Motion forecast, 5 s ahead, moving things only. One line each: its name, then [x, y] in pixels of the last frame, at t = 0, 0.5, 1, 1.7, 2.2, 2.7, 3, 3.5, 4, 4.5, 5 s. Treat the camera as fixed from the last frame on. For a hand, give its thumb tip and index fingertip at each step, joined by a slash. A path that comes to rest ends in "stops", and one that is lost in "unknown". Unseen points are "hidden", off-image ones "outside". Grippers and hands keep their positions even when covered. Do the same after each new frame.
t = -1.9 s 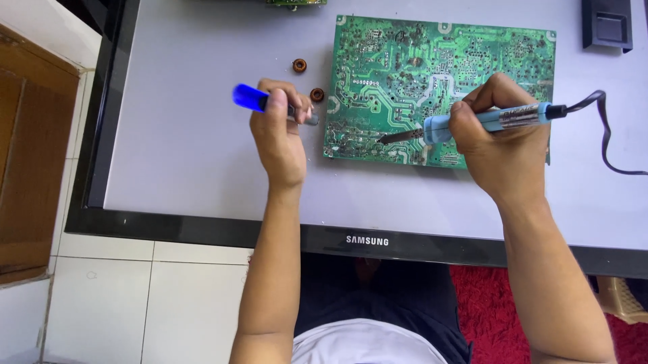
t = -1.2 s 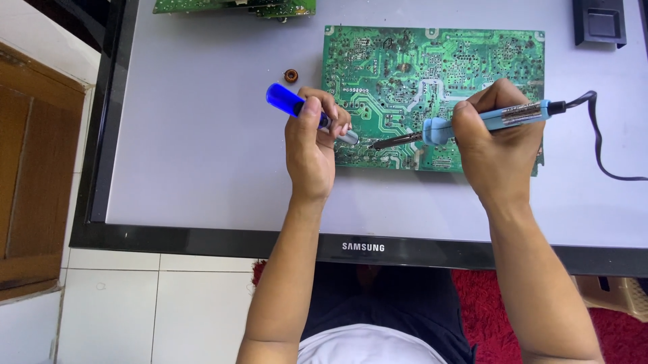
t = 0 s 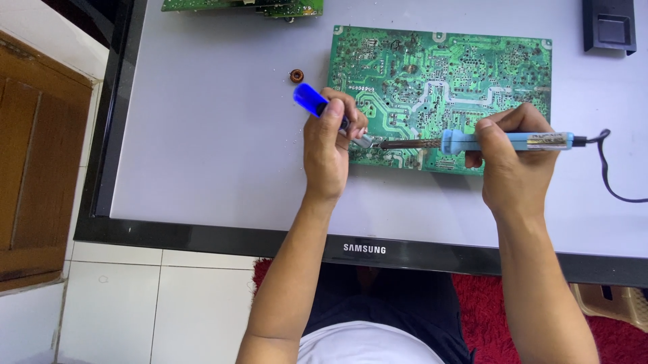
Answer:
light blue soldering iron: [476, 143] [503, 145] [529, 127] [472, 134] [468, 142] [469, 146] [468, 148] [468, 152] [482, 127] [471, 127] [467, 110]
blue and silver desoldering pump: [332, 116] [340, 112] [344, 102] [285, 122] [296, 106] [299, 108] [299, 109] [297, 111] [292, 115] stops
left hand: [339, 105]/[351, 119] [346, 101]/[358, 115] [373, 103]/[375, 103] [268, 111]/[301, 136] [308, 101]/[319, 107] [310, 102]/[319, 113] [310, 103]/[321, 113] [310, 108]/[319, 117] stops
right hand: [483, 120]/[495, 141] [514, 127]/[525, 145] [544, 110]/[557, 126] [486, 114]/[495, 128] [487, 139]/[485, 134] [491, 148]/[487, 141] [489, 155]/[483, 145] [480, 159]/[480, 151] [502, 120]/[497, 117] [485, 119]/[491, 117] [476, 91]/[494, 97]

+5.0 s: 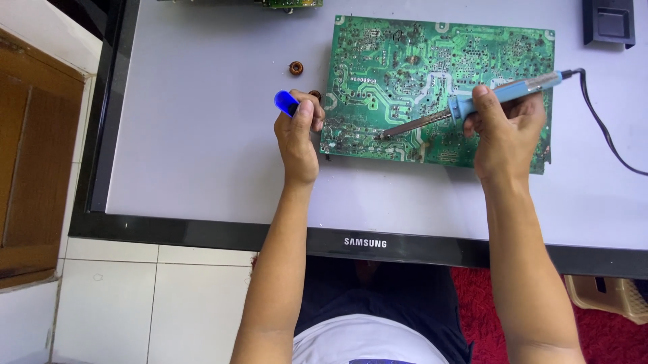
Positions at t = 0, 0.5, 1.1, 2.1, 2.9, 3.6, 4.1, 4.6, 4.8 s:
light blue soldering iron: [471, 105] [465, 102] [571, 113] [575, 138] [476, 136] [477, 131] [469, 126] [436, 107] [448, 103]
blue and silver desoldering pump: [296, 110] [287, 93] [303, 124] [272, 125] [287, 126] [293, 123] [294, 121] [282, 122] [281, 123]
large green circuit board: [439, 92] [439, 92] [439, 97] [434, 111] stops
left hand: [309, 105]/[318, 117] [288, 58]/[299, 85] [320, 73]/[320, 94] [289, 90]/[293, 100] [278, 101]/[312, 122] [302, 109]/[317, 112] [305, 108]/[313, 123] [289, 109]/[293, 129] [287, 109]/[296, 128]
right hand: [480, 86]/[497, 92] [473, 82]/[482, 89] [593, 116]/[599, 118] [609, 130]/[601, 135] [503, 126]/[513, 118] [489, 126]/[511, 113] [470, 127]/[492, 108] [422, 106]/[449, 92] [435, 95]/[473, 85]

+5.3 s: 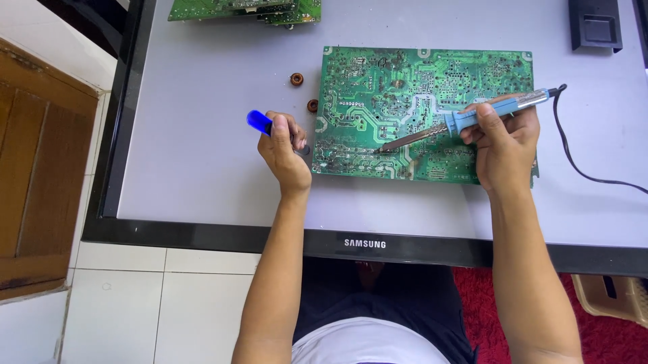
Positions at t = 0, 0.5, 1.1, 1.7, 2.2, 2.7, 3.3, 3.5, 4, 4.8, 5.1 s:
light blue soldering iron: [465, 120] [460, 123] [464, 130] [464, 137] [466, 142] [462, 128] [463, 128] [467, 131] [464, 128] stops
blue and silver desoldering pump: [278, 132] [285, 133] [284, 132] [283, 133] [284, 132] [285, 131] [287, 130] [287, 130] [287, 131] [292, 129] [293, 130]
left hand: [279, 120]/[294, 136] [289, 121]/[302, 134] [287, 122]/[299, 133] [286, 122]/[299, 135] [287, 120]/[299, 133] [287, 120]/[299, 133] [290, 118]/[302, 131] [290, 118]/[302, 131] [290, 121]/[303, 133] [296, 118]/[306, 131] [298, 118]/[308, 131]
right hand: [482, 106]/[495, 106] [475, 115]/[490, 106] [482, 126]/[492, 115] [496, 147]/[499, 130] [498, 153]/[502, 142] [478, 122]/[491, 113] [482, 117]/[496, 110] [486, 121]/[501, 110] [484, 117]/[499, 110] [477, 117]/[496, 107] [476, 112]/[496, 107]

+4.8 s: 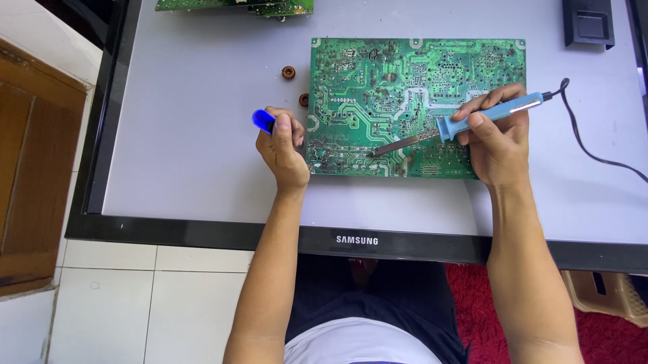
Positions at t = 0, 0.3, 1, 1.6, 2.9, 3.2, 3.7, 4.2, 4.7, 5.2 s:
light blue soldering iron: [458, 125] [458, 124] [453, 118] [453, 123] [458, 124] [460, 123] [457, 120] [456, 120] [464, 121] [473, 119]
blue and silver desoldering pump: [278, 129] [280, 130] [233, 131] [282, 122] [315, 125] [319, 125] [321, 126] [326, 126] [337, 125] [360, 122]
left hand: [282, 118]/[294, 131] [284, 118]/[296, 130] [212, 114]/[244, 125] [268, 100]/[296, 113] [320, 108]/[336, 112] [326, 109]/[341, 113] [329, 111]/[344, 114] [335, 111]/[352, 115] [346, 111]/[360, 114] [389, 125]/[391, 108]
right hand: [470, 115]/[490, 104] [469, 110]/[490, 103] [466, 97]/[478, 99] [467, 100]/[488, 99] [473, 113]/[490, 105] [473, 109]/[490, 103] [473, 99]/[490, 97] [472, 96]/[489, 97] [483, 96]/[495, 102] [494, 94]/[507, 99]

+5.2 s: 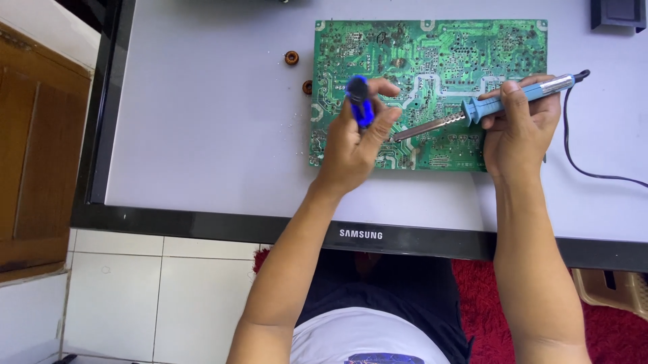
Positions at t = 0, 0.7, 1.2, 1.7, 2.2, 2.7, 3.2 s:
light blue soldering iron: [484, 107] [468, 107] [457, 88] [459, 96] [470, 109] [470, 116] [468, 120]
blue and silver desoldering pump: [363, 111] [271, 124] [275, 115] [297, 123] [279, 121] [270, 127] [271, 128]
left hand: [395, 114]/[396, 97] [255, 111]/[295, 134] [285, 104]/[305, 107] [306, 108]/[328, 110] [287, 110]/[305, 120] [278, 115]/[296, 129] [279, 117]/[297, 129]
right hand: [508, 81]/[522, 86] [491, 84]/[505, 85] [471, 58]/[495, 51] [476, 66]/[494, 68] [497, 88]/[505, 95] [490, 101]/[505, 101] [483, 105]/[503, 102]

